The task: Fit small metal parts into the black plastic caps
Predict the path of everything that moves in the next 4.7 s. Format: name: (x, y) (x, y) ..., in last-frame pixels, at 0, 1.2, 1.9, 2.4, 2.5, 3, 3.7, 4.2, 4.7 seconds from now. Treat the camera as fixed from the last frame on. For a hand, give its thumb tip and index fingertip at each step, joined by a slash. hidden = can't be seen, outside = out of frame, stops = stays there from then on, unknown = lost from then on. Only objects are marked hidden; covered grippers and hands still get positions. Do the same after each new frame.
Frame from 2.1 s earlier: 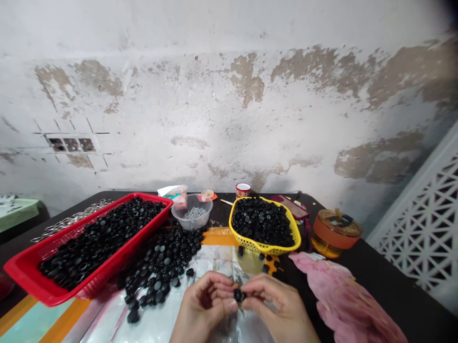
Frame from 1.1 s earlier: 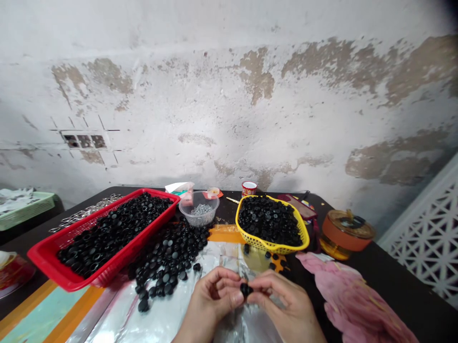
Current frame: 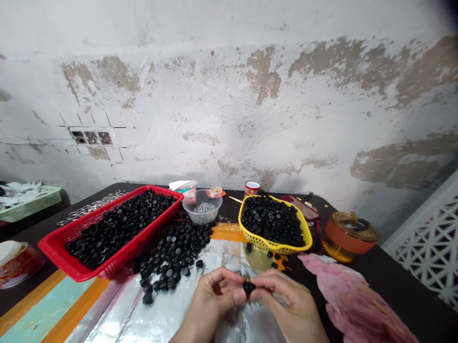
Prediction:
black plastic cap: (248, 287) (246, 290) (246, 289) (247, 292) (247, 292) (244, 294) (244, 300) stops
left hand: (250, 293)/(243, 284) (247, 292)/(242, 285) (249, 291)/(245, 283) (246, 292)/(246, 285) (246, 292)/(243, 281) (242, 289)/(235, 285) (242, 292)/(234, 291) (243, 294)/(236, 293) (245, 296)/(237, 295)
right hand: (252, 289)/(250, 288) (252, 295)/(252, 297) (252, 293)/(252, 296) (250, 297)/(255, 302) (250, 297)/(248, 290) (249, 297)/(237, 286) (250, 301)/(240, 295) (250, 300)/(241, 296) (250, 300)/(242, 300)

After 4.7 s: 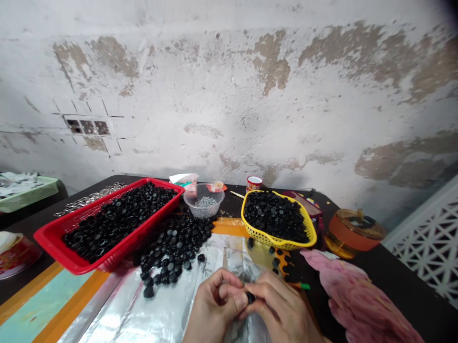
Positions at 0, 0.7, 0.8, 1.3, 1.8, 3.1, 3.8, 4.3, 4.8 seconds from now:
black plastic cap: (250, 297) (255, 290) (255, 291) (253, 291) (238, 266) (245, 279) (246, 297) (242, 289) (242, 278)
thin green-handled tool: (301, 286) (301, 286) (301, 286) (301, 286) hidden hidden hidden hidden (277, 302)
left hand: (250, 292)/(240, 290) (253, 292)/(239, 262) (253, 291)/(243, 266) (254, 288)/(251, 280) (239, 266)/(238, 260) (248, 277)/(250, 274) (255, 298)/(253, 314) (251, 291)/(251, 298) (245, 280)/(254, 273)
right hand: (254, 295)/(246, 295) (256, 288)/(248, 289) (256, 289)/(249, 290) (250, 295)/(245, 289) (279, 279)/(276, 286) (270, 288)/(248, 279) (270, 298)/(250, 298) unknown

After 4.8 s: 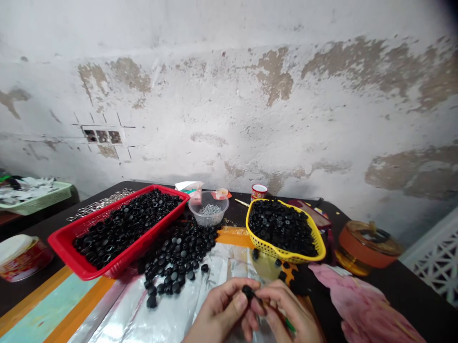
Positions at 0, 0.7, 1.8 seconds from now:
left hand: (250, 294)/(260, 287) (262, 304)/(249, 295) (256, 297)/(255, 327)
right hand: (266, 301)/(257, 302) (282, 306)/(260, 306) (269, 314)/(246, 303)

